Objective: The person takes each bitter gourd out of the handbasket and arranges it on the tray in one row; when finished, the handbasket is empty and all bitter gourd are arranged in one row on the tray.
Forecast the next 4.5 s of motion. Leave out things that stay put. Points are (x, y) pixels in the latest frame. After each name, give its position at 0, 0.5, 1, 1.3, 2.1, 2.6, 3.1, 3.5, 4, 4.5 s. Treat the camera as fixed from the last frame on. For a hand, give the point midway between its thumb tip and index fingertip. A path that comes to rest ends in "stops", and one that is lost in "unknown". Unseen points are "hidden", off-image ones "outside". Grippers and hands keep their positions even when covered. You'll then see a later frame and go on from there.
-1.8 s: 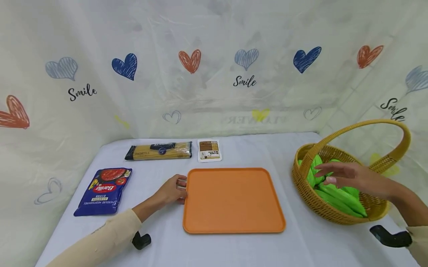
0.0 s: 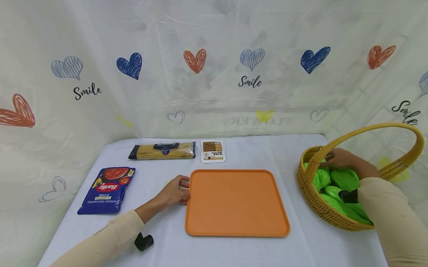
green bitter gourd: (323, 176) (324, 175) (326, 169) (326, 168) (334, 177) (340, 199) (328, 209) (303, 206) (277, 203) (260, 203)
right hand: (326, 163) (329, 166) (333, 156) (334, 155) (339, 163) (340, 180) (327, 189) (303, 189) (277, 187) (260, 189)

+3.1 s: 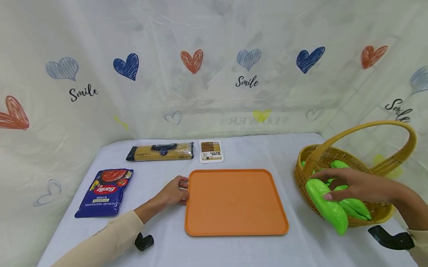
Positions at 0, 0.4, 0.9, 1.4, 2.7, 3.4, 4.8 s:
green bitter gourd: (326, 205) (302, 203) (276, 201) (260, 202) (235, 192) (219, 189) (198, 183)
right hand: (324, 186) (301, 187) (276, 185) (259, 187) (237, 181) (222, 179) (203, 173)

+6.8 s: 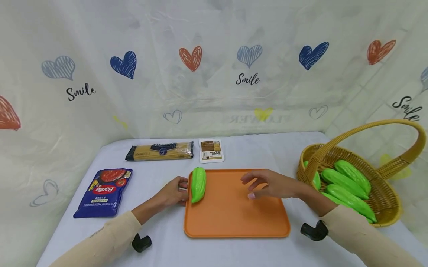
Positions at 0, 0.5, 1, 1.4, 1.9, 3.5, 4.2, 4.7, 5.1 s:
green bitter gourd: (314, 177) (314, 177) (314, 177) (314, 177) (314, 177) hidden hidden (319, 177) (323, 178)
right hand: (250, 189) (274, 189) (314, 188) (332, 180) (330, 162) unknown

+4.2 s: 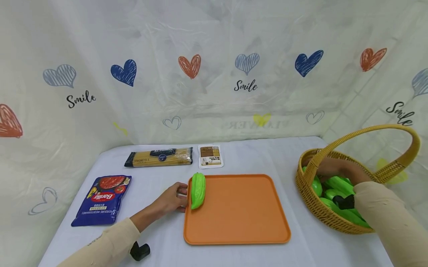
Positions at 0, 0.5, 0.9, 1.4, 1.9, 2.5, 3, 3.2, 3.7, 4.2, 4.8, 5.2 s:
green bitter gourd: hidden (317, 180) (321, 182) (327, 183) (337, 193) (337, 207) (312, 213) (293, 209) (262, 200) (246, 199) (233, 195) (227, 194)

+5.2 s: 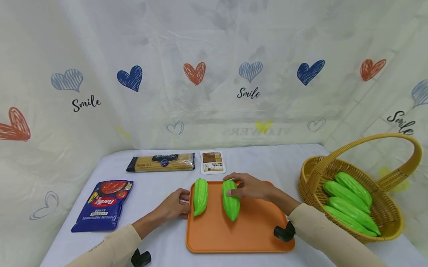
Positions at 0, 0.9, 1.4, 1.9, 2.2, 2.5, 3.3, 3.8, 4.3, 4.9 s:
green bitter gourd: (231, 200) (221, 197) (218, 197) (216, 195) stops
right hand: (231, 188) (221, 186) (218, 185) (217, 184) (216, 184) (217, 183) (232, 183) (246, 184) (263, 195) (291, 209)

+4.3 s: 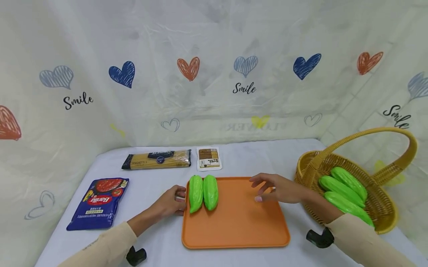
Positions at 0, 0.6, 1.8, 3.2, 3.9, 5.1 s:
green bitter gourd: (342, 191) (342, 191) (342, 191) (338, 188) (337, 187) (336, 183)
right hand: (258, 191) (286, 205) (336, 175) (327, 178) (326, 179) (331, 166)

